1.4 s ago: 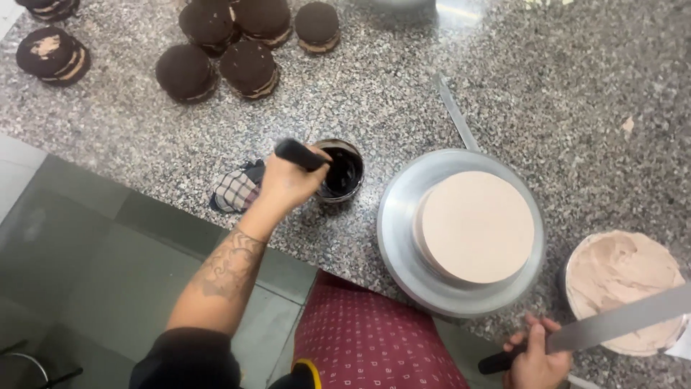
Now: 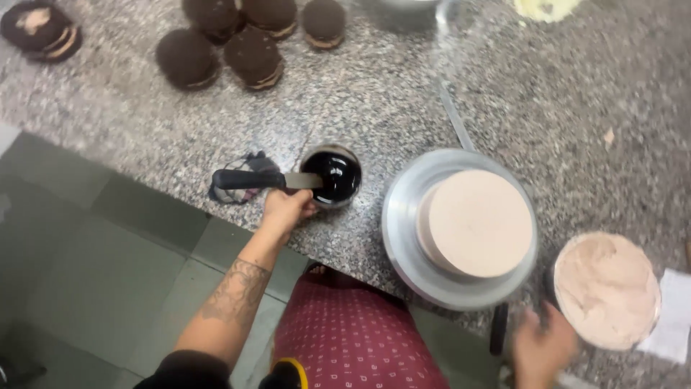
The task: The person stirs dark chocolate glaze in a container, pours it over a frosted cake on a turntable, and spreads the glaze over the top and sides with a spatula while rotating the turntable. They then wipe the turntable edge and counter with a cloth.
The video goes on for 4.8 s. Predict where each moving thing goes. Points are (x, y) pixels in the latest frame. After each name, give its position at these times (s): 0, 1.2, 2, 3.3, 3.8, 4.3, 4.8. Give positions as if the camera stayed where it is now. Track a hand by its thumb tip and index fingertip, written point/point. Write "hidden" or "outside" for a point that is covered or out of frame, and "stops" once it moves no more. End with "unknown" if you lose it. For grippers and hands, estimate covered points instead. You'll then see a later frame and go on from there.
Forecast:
container of dark chocolate glaze: (330, 177) (313, 218) (312, 223) hidden hidden (242, 222) (322, 169)
short black-handled spatula: (270, 180) (338, 209) (330, 208) hidden hidden (208, 235) (252, 148)
left hand: (310, 191)/(310, 191) (287, 236)/(285, 212) (284, 240)/(284, 215) unknown
right hand: (529, 314)/(548, 308) (309, 224)/(310, 218) (305, 224)/(308, 219) unknown

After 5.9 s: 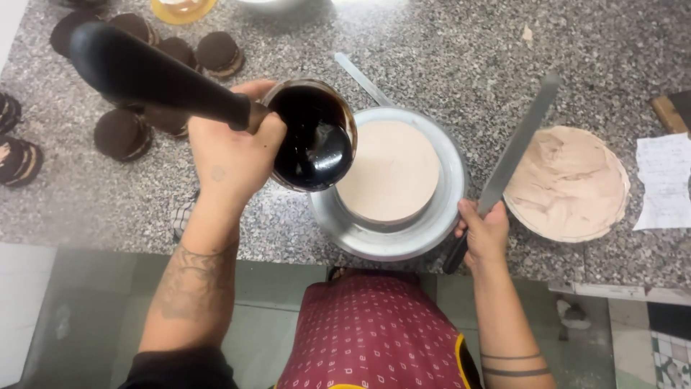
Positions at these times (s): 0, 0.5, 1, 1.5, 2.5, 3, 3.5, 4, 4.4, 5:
container of dark chocolate glaze: (307, 135) (323, 130) (277, 136) (215, 170) (256, 165) (256, 165) (256, 165) (256, 165) (247, 171) (238, 136)
short black-handled spatula: (211, 102) (229, 91) (155, 99) (127, 189) (206, 198) (206, 198) (206, 198) (206, 198) (180, 188) (111, 92)
long metal icing spatula: (505, 168) (538, 204) (487, 215) (464, 207) (464, 214) (442, 207) (412, 232) (505, 250) (537, 208) (531, 234)
round metal cake turntable: (388, 184) (387, 180) (387, 180) (387, 180) (382, 156) (377, 151) (377, 145) (390, 152) (390, 152) (385, 168)
round frosted cake: (388, 173) (387, 169) (387, 169) (387, 169) (393, 150) (391, 149) (393, 145) (392, 151) (392, 151) (390, 158)
left hand: (272, 115)/(274, 86) (294, 108)/(294, 79) (230, 118)/(235, 91) (178, 177)/(184, 155) (343, 227)/(348, 228) (344, 222)/(348, 225) (340, 223)/(344, 223) (217, 199)/(215, 196) (218, 179)/(212, 163) (200, 120)/(201, 89)
right hand: (460, 202)/(474, 202) (474, 241)/(484, 243) (487, 283)/(486, 264) (511, 279)/(516, 244) (504, 289)/(501, 256) (482, 272)/(474, 242) (465, 292)/(453, 260) (496, 305)/(511, 287) (497, 241)/(493, 239) (495, 235)/(492, 240)

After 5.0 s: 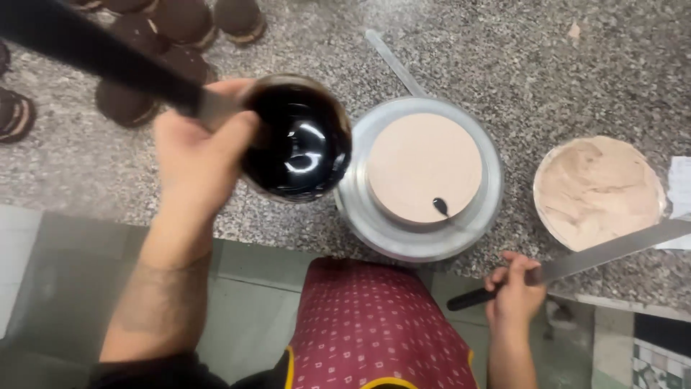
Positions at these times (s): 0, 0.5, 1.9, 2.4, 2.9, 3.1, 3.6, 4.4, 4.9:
container of dark chocolate glaze: (292, 138) (349, 145) (372, 149) (375, 148) (371, 144) (372, 144) (324, 110) (288, 101) (291, 107)
short black-handled spatula: (162, 82) (268, 81) (323, 88) (327, 88) (322, 79) (315, 68) (209, 46) (273, 116) (238, 129)
long metal icing spatula: (578, 263) (481, 328) (513, 292) (531, 272) (442, 249) (428, 233) (464, 257) (598, 268) (609, 278)
round metal cake turntable: (419, 179) (414, 199) stops
round frosted cake: (424, 169) (410, 179) stops
left hand: (248, 118)/(251, 86) (322, 124)/(321, 89) (349, 125)/(358, 97) (354, 125)/(363, 96) (351, 121)/(360, 91) (355, 120)/(364, 92) (282, 86)/(285, 59) (266, 130)/(281, 127) (273, 187)/(263, 183)
right hand: (520, 254)/(516, 259) (472, 345)/(462, 351) (493, 340)/(479, 312) (479, 320)/(490, 312) (440, 302)/(460, 275) (430, 288)/(444, 260) (465, 296)/(473, 260) (561, 297)/(592, 285) (583, 307)/(591, 290)

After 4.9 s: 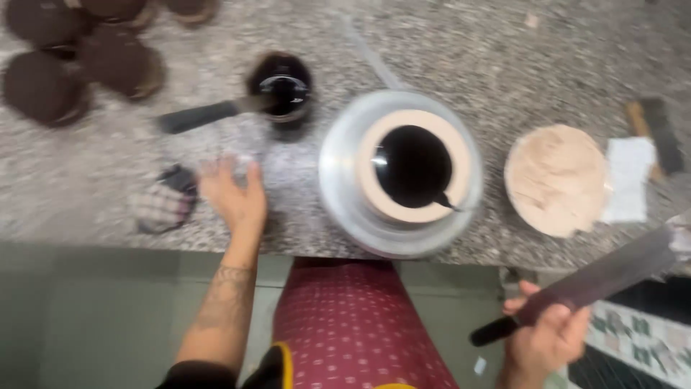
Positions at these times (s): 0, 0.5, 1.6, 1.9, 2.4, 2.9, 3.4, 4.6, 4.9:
long metal icing spatula: (583, 286) hidden (476, 239) (477, 243) (479, 222) (468, 221) (460, 223) (447, 223) (447, 225)
round metal cake turntable: (401, 174) (401, 174) (393, 173) (390, 164) (401, 169) stops
checked cloth: (164, 201) (260, 216) (205, 151) stops
left hand: (263, 167)/(252, 161) (210, 209)/(221, 200) (307, 167)/(321, 169) (307, 178)/(319, 181) (328, 204)/(337, 199) (328, 197)/(333, 187) (334, 202)/(335, 189) (333, 204)/(335, 190) (326, 195)/(328, 185)
right hand: (558, 312)/(564, 296) (276, 247)/(269, 233) (486, 297)/(495, 260) (491, 291)/(487, 258) (486, 280)/(492, 244) (483, 280)/(482, 243) (477, 283)/(474, 246) (466, 284)/(463, 246) (466, 285)/(462, 246)

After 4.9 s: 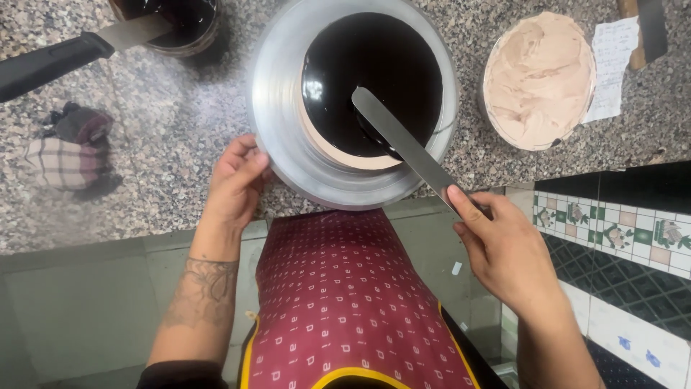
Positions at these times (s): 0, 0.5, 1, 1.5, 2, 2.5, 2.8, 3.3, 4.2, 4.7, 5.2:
long metal icing spatula: (423, 164) (421, 168) (421, 167) (421, 168) (421, 168) (422, 167) (425, 166) (423, 167) (418, 174) (404, 179) (437, 176)
left hand: (268, 160)/(267, 145) (283, 172)/(284, 156) (299, 185)/(302, 168) (293, 178)/(294, 157) (302, 192)/(305, 172) (304, 195)/(309, 178) (302, 188)/(306, 173) (305, 195)/(312, 178) (295, 189)/(304, 177) (294, 191)/(308, 180) (266, 157)/(276, 147)
right hand: (456, 228)/(446, 187) (453, 229)/(443, 188) (453, 230)/(445, 190) (452, 231)/(445, 190) (453, 231)/(445, 191) (453, 230)/(446, 190) (454, 229)/(446, 188) (454, 230)/(446, 189) (449, 234)/(441, 194) (438, 238)/(430, 199) (476, 250)/(460, 212)

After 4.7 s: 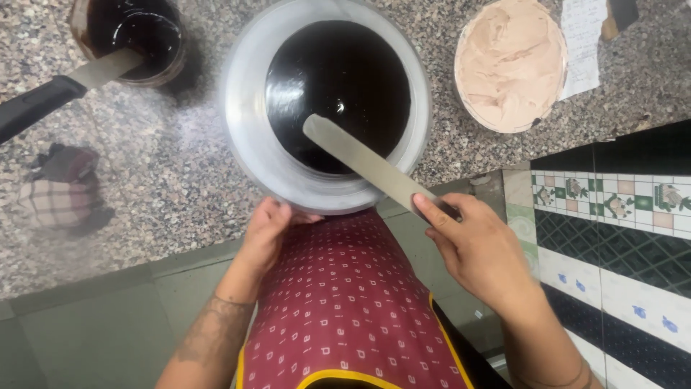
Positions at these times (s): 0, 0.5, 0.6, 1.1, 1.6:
long metal icing spatula: (387, 178) (417, 172) (460, 164) (471, 63) (374, 97)
round frosted cake: (338, 97) (345, 88) (354, 90) (350, 103) (345, 94)
left hand: (281, 201)/(295, 189) (249, 171)/(258, 160) (267, 172)/(273, 160) (317, 194)/(321, 174) (328, 200)/(337, 186)
right hand: (427, 233)/(414, 195) (464, 241)/(444, 205) (508, 227)/(487, 184) (591, 70)/(609, 45) (417, 124)/(428, 100)

